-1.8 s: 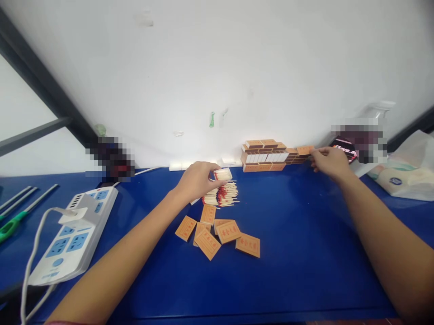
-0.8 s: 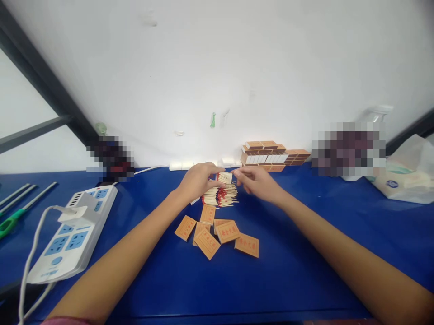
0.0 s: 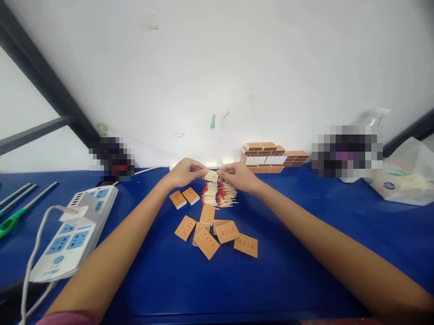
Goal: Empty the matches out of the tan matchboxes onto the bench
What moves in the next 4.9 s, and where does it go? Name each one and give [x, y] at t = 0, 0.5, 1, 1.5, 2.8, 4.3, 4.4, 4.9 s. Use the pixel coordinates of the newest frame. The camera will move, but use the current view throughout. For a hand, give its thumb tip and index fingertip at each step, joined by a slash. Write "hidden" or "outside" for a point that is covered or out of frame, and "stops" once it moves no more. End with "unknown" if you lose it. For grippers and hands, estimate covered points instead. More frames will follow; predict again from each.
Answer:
white matchbox tray: [212, 176] [198, 179] [196, 182] [199, 168] [217, 164] [217, 166] [216, 166] [222, 165]
bunch of red-tipped matches: [212, 176] [197, 185] [197, 185] [196, 185] [196, 185] [196, 185] [196, 185] hidden
tan matchbox sleeve: [191, 196] [191, 196] [191, 196] [191, 196] [192, 198] [190, 186] [191, 186] [197, 187]
left hand: [209, 173]/[210, 174] [193, 183]/[194, 179] [193, 188]/[195, 179] [199, 164]/[195, 172] [192, 190]/[186, 184] [191, 191]/[191, 174] [192, 192]/[192, 175] [199, 194]/[197, 174]
right hand: [214, 173]/[218, 179] [204, 182]/[205, 181] [200, 187]/[198, 179] [201, 161]/[203, 169] [216, 161]/[214, 163] [215, 166]/[216, 167] [216, 166]/[216, 165] [221, 165]/[220, 165]

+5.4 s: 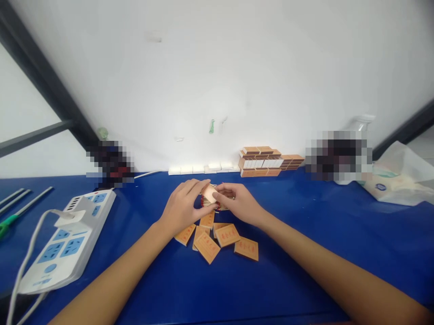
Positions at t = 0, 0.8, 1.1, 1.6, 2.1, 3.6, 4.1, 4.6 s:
tan matchbox sleeve: [210, 193] [218, 187] [219, 190] [220, 190] [224, 190] hidden [259, 186] [259, 186]
white matchbox tray: hidden hidden hidden hidden [212, 193] [220, 189] [217, 186] [216, 183]
bunch of red-tipped matches: hidden hidden hidden hidden [211, 192] [220, 188] [217, 186] [215, 187]
left hand: [214, 203]/[212, 181] [217, 193]/[215, 182] [220, 195]/[218, 184] [221, 197]/[220, 184] [222, 200]/[222, 184] [218, 196]/[221, 182] [213, 191]/[213, 175] [207, 185]/[212, 180]
right hand: [212, 192]/[209, 195] [229, 183]/[228, 187] [228, 184]/[228, 187] [228, 182]/[228, 187] [228, 184]/[230, 193] [226, 187]/[223, 190] [224, 184]/[225, 191] [223, 185]/[223, 188]

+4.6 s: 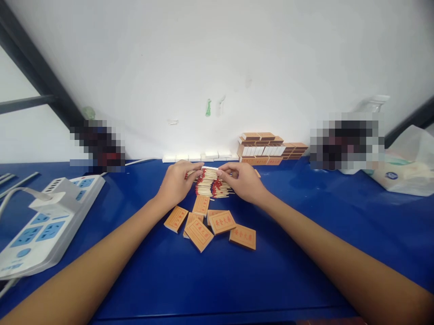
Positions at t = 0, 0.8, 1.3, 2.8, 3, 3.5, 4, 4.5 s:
white matchbox tray: [210, 170] [207, 173] [210, 167] [185, 144] [189, 148] [199, 152] stops
left hand: [200, 172]/[206, 167] [198, 172]/[204, 170] [201, 171]/[204, 163] [184, 149]/[184, 154] [185, 153]/[185, 157] [194, 153]/[194, 157] [196, 155]/[197, 158] [201, 160]/[201, 155]
right hand: [217, 172]/[218, 176] [218, 177]/[213, 175] [222, 172]/[216, 167] [227, 174]/[223, 174] [225, 176]/[223, 179] [225, 178]/[223, 181] [226, 177]/[224, 179] [227, 175]/[226, 177]

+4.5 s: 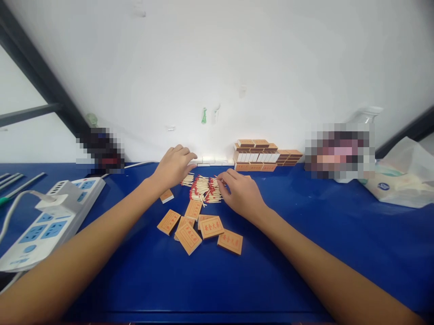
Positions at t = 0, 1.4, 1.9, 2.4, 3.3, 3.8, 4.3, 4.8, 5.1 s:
tan matchbox sleeve: [211, 227] [207, 222] [204, 192] [199, 185] [199, 186] [197, 184] [204, 187] [246, 176] [245, 178]
left hand: [196, 165]/[197, 160] [198, 205]/[199, 198] [198, 203]/[201, 186] [194, 195]/[194, 180] [194, 195]/[194, 180] [193, 193]/[194, 179] [196, 197]/[195, 182] [195, 195]/[192, 180] [197, 199]/[196, 184]
right hand: [220, 181]/[219, 182] [210, 233]/[212, 217] [205, 201]/[205, 187] [211, 181]/[214, 180] [213, 179]/[215, 183] [216, 174]/[215, 181] [211, 182]/[216, 191] [250, 175]/[262, 180] [236, 165]/[244, 174]

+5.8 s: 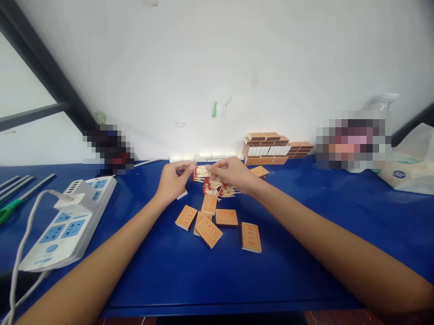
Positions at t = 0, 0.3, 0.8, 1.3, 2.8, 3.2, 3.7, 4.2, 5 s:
white matchbox tray: [201, 172] [196, 172] [196, 175] [196, 174] [187, 152] [190, 154] stops
bunch of red-tipped matches: [201, 172] [197, 175] [195, 183] [195, 183] [195, 183] [195, 183] [195, 183] hidden hidden
tan matchbox sleeve: [227, 217] [227, 217] [227, 217] [227, 217] [227, 217] [227, 217] [227, 217] [226, 194] [214, 176]
left hand: [197, 166]/[197, 166] [192, 170]/[192, 169] [191, 176]/[192, 172] [192, 173]/[193, 172] [184, 153]/[185, 156] [190, 157]/[191, 159] [198, 158]/[199, 159] [223, 195]/[224, 178] [216, 186]/[213, 171]
right hand: [203, 167]/[211, 179] [198, 174]/[203, 177] [202, 179]/[204, 176] [204, 173]/[204, 177] [242, 167]/[242, 167] [243, 167]/[245, 173] [231, 190]/[235, 193] [234, 204]/[233, 194] [228, 170]/[228, 169]

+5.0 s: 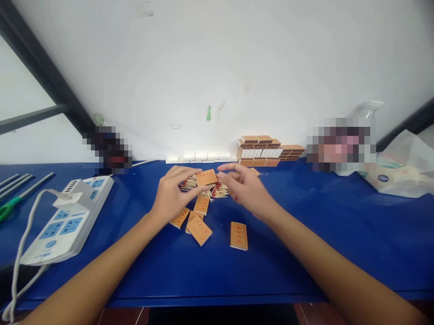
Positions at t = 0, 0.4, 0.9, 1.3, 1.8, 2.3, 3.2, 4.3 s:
tan matchbox sleeve: [247, 177] [247, 177] [247, 177] [247, 177] [247, 177] [248, 176] [288, 153] [290, 146]
tan matchbox sleeve: [253, 172] [253, 172] [253, 172] [253, 172] [253, 172] [252, 172] [290, 150] [292, 143]
tan matchbox sleeve: [206, 178] [206, 181] [210, 182] [234, 161] [253, 167] [252, 167] [292, 146] [294, 139]
white matchbox tray: hidden [195, 183] [198, 185] [199, 176] [196, 174] [196, 176] [196, 176] [197, 180]
left hand: [207, 188]/[204, 173] [208, 189]/[206, 173] [209, 193]/[208, 175] [200, 183]/[198, 170] [197, 181]/[195, 169] [196, 182]/[197, 170] [195, 183]/[196, 170] [197, 187]/[199, 174]
right hand: [218, 172]/[219, 171] [215, 172]/[217, 178] [213, 178]/[220, 189] [237, 158]/[244, 169] [253, 162]/[265, 172] [247, 183]/[241, 164] [276, 162]/[277, 152] [287, 150]/[293, 135]

